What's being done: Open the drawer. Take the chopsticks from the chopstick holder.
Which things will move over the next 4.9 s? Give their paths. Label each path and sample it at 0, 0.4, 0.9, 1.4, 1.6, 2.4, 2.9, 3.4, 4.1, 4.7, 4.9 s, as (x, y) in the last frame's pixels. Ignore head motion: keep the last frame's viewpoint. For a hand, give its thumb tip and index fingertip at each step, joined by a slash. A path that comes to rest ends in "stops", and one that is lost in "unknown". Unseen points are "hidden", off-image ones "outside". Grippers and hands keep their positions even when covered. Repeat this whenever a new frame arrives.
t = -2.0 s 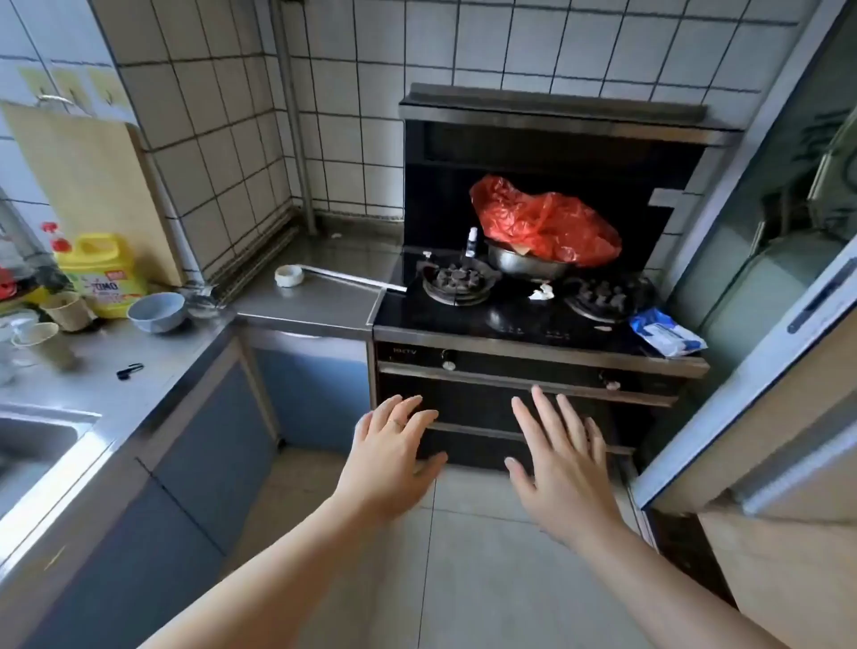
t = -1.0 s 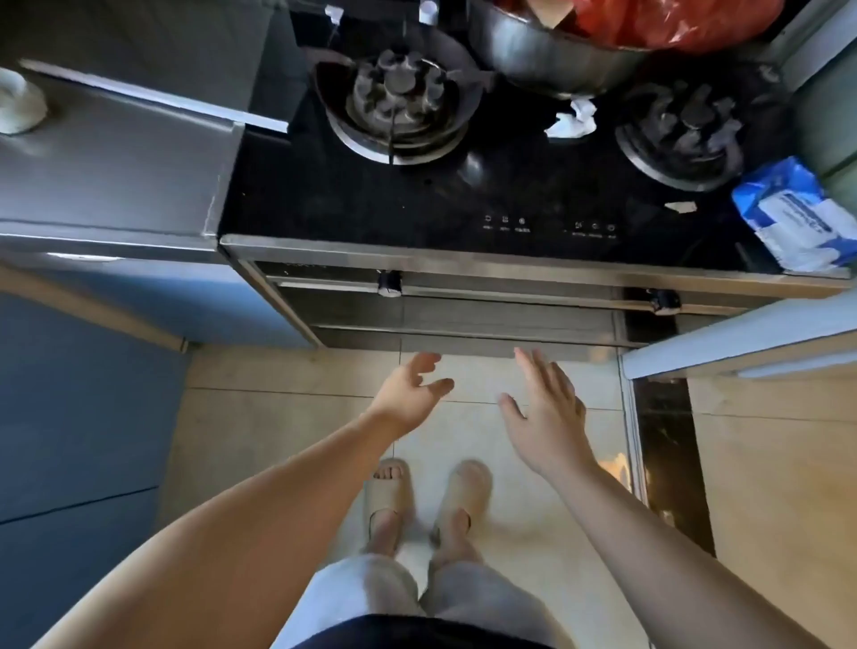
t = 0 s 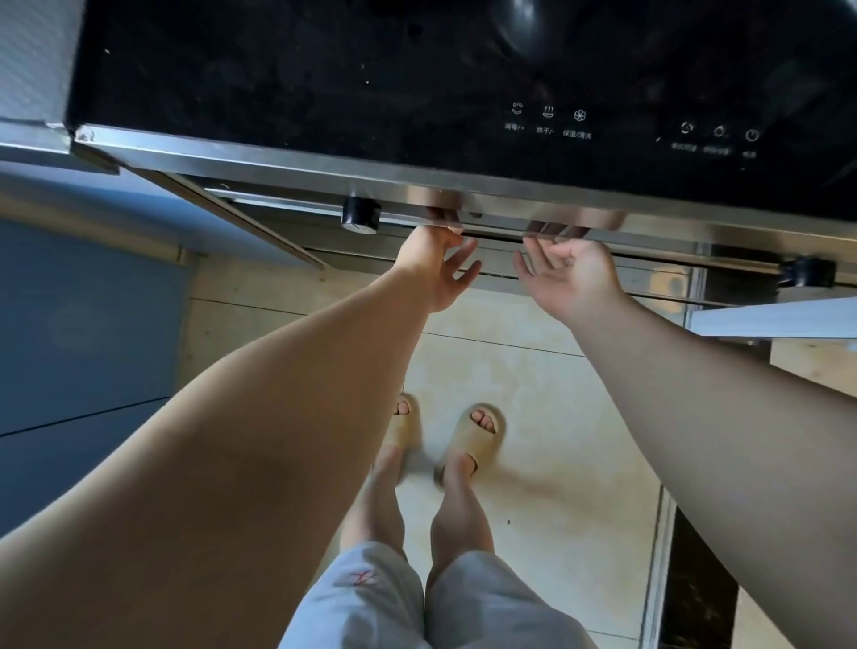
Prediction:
stainless steel drawer with black front: (502, 245) (514, 247) (526, 313) (522, 349) (521, 345) (348, 341) stops
left hand: (459, 248)/(465, 227) (457, 275)/(461, 250) (438, 395)/(445, 370) (426, 457)/(434, 443) (422, 457)/(436, 454) outside outside outside outside outside outside
right hand: (544, 260)/(542, 236) (542, 283)/(537, 258) (526, 404)/(519, 384) (519, 470)/(506, 451) (524, 472)/(510, 465) outside/(34, 641) outside outside outside unknown

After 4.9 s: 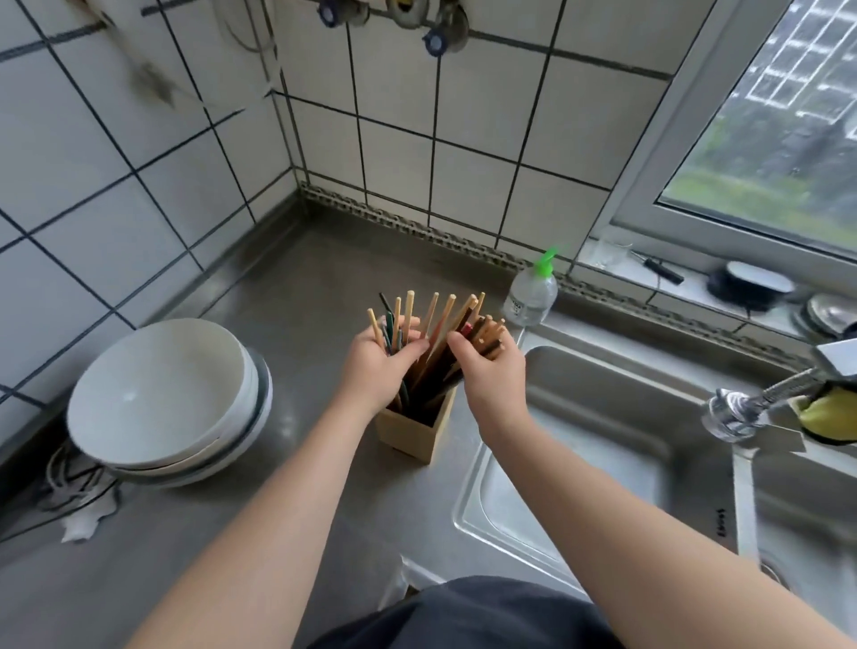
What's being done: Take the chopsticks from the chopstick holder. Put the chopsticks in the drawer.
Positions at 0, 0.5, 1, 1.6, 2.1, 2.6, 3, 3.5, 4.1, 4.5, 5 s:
bunch of bamboo and teal chopsticks: (398, 355) (402, 348) (393, 327) (387, 292) (438, 251) outside outside hidden hidden outside outside
bunch of dark and bamboo chopsticks: (458, 359) (456, 355) (480, 353) (553, 314) outside hidden hidden hidden hidden hidden outside
left hand: (427, 340)/(424, 330) (402, 332)/(416, 330) (392, 312)/(408, 292) (398, 271)/(412, 242) (494, 239)/(505, 190) outside unknown
right hand: (453, 335)/(461, 333) (461, 329)/(448, 329) (494, 310)/(485, 292) (574, 259)/(581, 214) outside unknown

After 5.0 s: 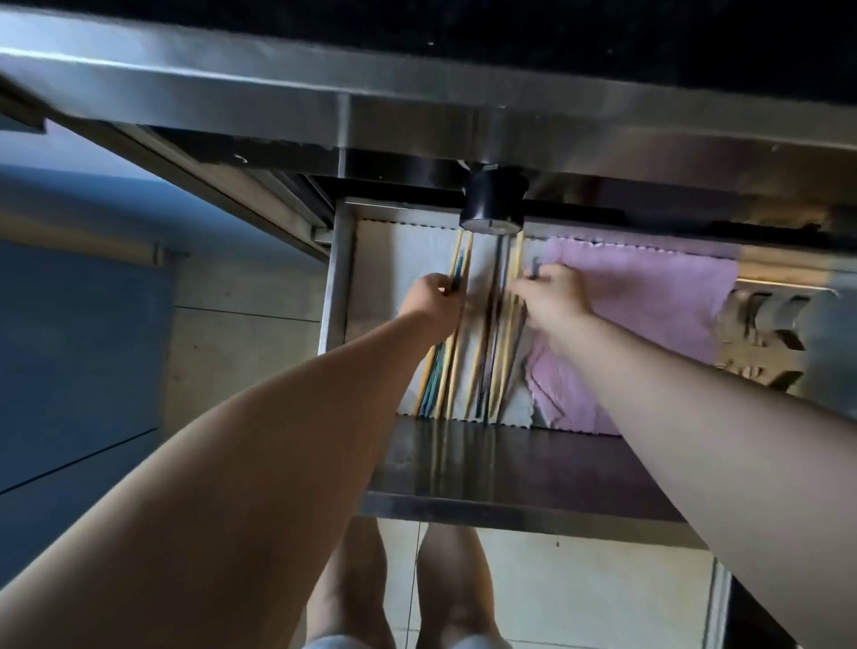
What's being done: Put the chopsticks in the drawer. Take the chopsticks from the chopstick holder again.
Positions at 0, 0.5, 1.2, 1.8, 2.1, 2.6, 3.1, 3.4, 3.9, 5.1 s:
bunch of dark and bamboo chopsticks: (499, 328) (508, 343) stops
left hand: (461, 289)/(459, 286) (434, 327)/(415, 303) outside unknown
right hand: (505, 282)/(514, 279) (502, 326)/(507, 296) outside unknown

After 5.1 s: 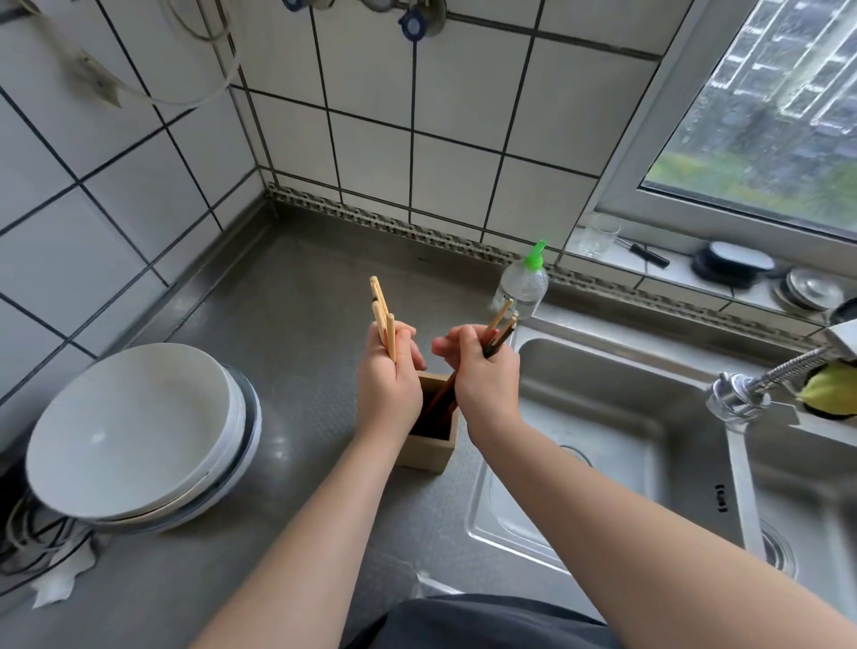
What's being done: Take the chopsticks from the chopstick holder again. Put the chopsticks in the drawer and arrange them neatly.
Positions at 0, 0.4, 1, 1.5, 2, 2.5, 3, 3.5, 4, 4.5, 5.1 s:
bunch of light bamboo chopsticks: (387, 341) (371, 317) (489, 283) outside outside hidden hidden outside outside outside outside
bunch of mixed-color chopsticks: (471, 361) (488, 351) (724, 377) outside hidden hidden hidden hidden outside outside outside
left hand: (403, 327)/(415, 336) (391, 306)/(410, 304) (517, 270)/(548, 262) outside unknown
right hand: (467, 331)/(448, 337) (499, 303)/(481, 292) (748, 317)/(725, 290) outside unknown

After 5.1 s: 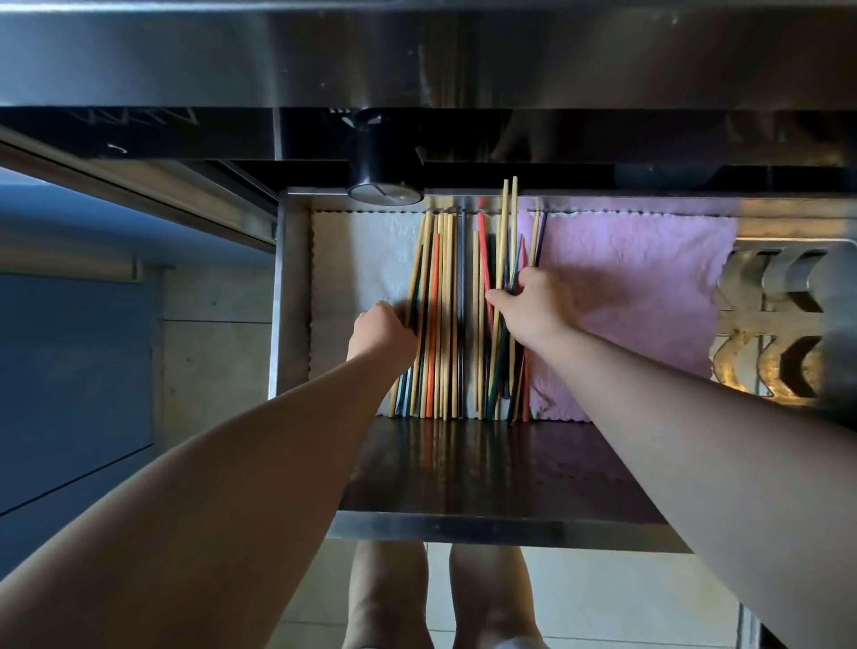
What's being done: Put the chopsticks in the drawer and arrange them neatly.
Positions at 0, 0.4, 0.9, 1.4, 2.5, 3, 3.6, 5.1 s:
bunch of light bamboo chopsticks: (437, 317) (437, 317) (437, 317) (437, 317) (421, 315) (421, 314) (428, 304) (421, 309)
bunch of mixed-color chopsticks: (509, 305) (519, 303) (520, 295) (526, 282) (548, 318) (527, 316) (529, 315) (511, 313)
single dark green chopstick: (506, 328) (537, 326) (556, 337) stops
left hand: (392, 334)/(394, 335) (393, 327)/(394, 323) (388, 332)/(391, 324) (389, 329)/(388, 316) (414, 313)/(411, 314) (429, 329)/(428, 327) (425, 320)/(432, 322) (419, 320)/(427, 325)
right hand: (490, 285)/(512, 296) (544, 281)/(548, 318) (523, 278)/(536, 277) (522, 253)/(522, 280) (518, 301)/(525, 308) (500, 311)/(511, 315) (514, 297)/(518, 321) (489, 304)/(500, 310)

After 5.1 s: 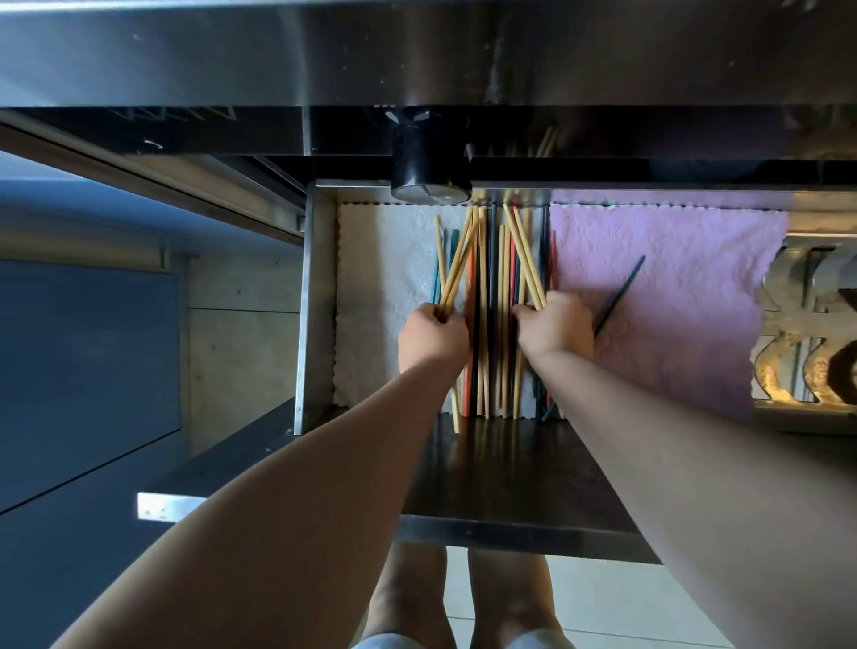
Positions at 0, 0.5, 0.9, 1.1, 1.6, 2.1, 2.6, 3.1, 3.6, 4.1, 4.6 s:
bunch of light bamboo chopsticks: (449, 305) (473, 304) (460, 305) (446, 304) (454, 305) (448, 305) (434, 310) (429, 310) (437, 312) (456, 308) (454, 308)
bunch of mixed-color chopsticks: (541, 310) (556, 310) (535, 314) (531, 313) (524, 313) (521, 313) (524, 311) (521, 312) (531, 313) (537, 314) (539, 313)
left hand: (446, 316)/(454, 321) (486, 313)/(482, 319) (470, 312)/(463, 318) (449, 312)/(449, 320) (465, 315)/(460, 323) (455, 319)/(451, 330) (442, 314)/(444, 326) (434, 313)/(444, 322) (449, 319)/(453, 324) (468, 317)/(465, 320) (471, 309)/(465, 328)
right hand: (519, 301)/(529, 306) (547, 304)/(552, 307) (514, 304)/(514, 315) (509, 308)/(509, 300) (498, 311)/(500, 307) (498, 311)/(499, 309) (503, 303)/(505, 310) (489, 308)/(499, 308) (509, 306)/(506, 320) (522, 308)/(516, 317) (507, 305)/(517, 319)

